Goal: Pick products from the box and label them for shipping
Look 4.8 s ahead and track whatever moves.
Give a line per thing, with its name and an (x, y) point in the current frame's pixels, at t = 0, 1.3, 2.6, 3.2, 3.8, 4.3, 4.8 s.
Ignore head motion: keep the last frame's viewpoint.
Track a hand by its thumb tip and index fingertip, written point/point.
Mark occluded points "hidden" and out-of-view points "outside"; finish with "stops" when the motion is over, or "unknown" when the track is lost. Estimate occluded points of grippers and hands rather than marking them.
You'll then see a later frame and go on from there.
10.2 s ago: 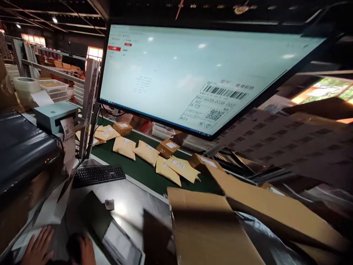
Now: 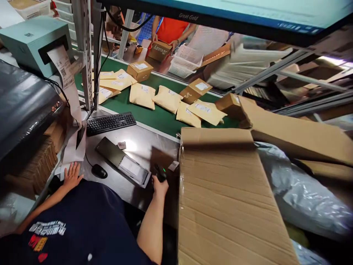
flat green and white product pack: (122, 162) (122, 162) (120, 159) stops
black handheld barcode scanner: (160, 173) (163, 193) stops
small barcode sticker: (122, 145) (123, 144) (133, 166) (130, 161) stops
left hand: (82, 174)/(79, 164) (122, 141)/(117, 140) (117, 168)/(127, 153) (112, 164)/(121, 149) stops
right hand: (149, 169)/(151, 170) (158, 191)/(168, 195) (135, 174)/(144, 169) (132, 168)/(141, 162) (119, 168)/(122, 157) (124, 169)/(125, 161) (132, 167)/(141, 165)

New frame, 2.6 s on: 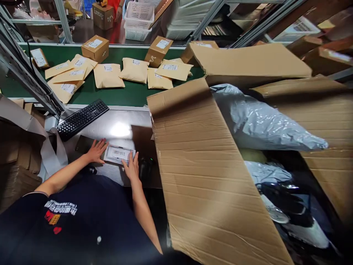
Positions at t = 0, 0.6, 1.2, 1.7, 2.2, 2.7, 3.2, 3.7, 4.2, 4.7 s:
flat green and white product pack: (106, 152) (105, 152) (103, 150) (103, 151) (104, 151) (103, 150) (105, 153) (108, 153) (114, 145) (114, 152)
left hand: (105, 162)/(109, 144) (99, 160)/(103, 142) (97, 159)/(103, 142) (97, 159)/(103, 142) (97, 158)/(103, 142) (101, 160)/(107, 144) (102, 162)/(109, 147) (105, 163)/(112, 147) (112, 158)/(115, 141) (108, 151)/(106, 139)
right hand: (123, 160)/(130, 151) (119, 156)/(125, 146) (106, 161)/(106, 150) (111, 160)/(110, 152) (117, 155)/(125, 149) (112, 153)/(124, 147) unknown

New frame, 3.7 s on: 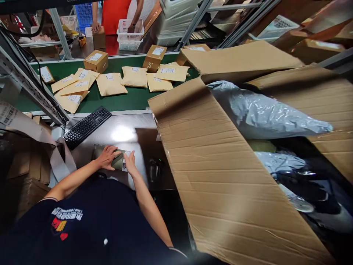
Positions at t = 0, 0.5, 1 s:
flat green and white product pack: (115, 159) (121, 151) (121, 157)
left hand: (114, 169)/(119, 152) (120, 163)/(122, 145) (117, 156)/(113, 144)
right hand: (124, 153)/(130, 149) (130, 151)/(127, 150) (124, 161)/(129, 149)

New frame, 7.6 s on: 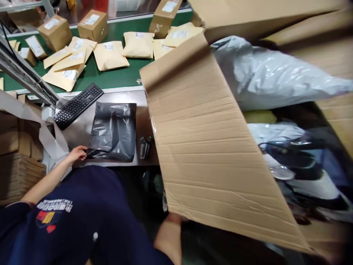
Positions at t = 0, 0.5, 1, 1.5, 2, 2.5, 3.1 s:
black plastic mailer bag: (113, 132) (113, 132) (110, 134) (110, 136) (114, 123) stops
left hand: (86, 154)/(87, 149) (82, 142)/(86, 133) (87, 143)/(96, 139) (85, 144)/(95, 141) unknown

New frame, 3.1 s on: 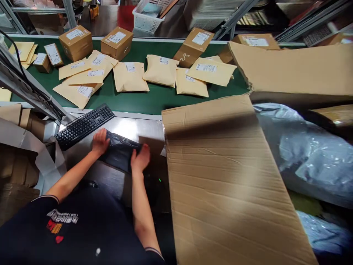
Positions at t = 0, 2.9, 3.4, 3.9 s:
white shipping label: hidden outside outside (116, 165)
left hand: (109, 139)/(108, 132) outside outside (111, 179)/(106, 178)

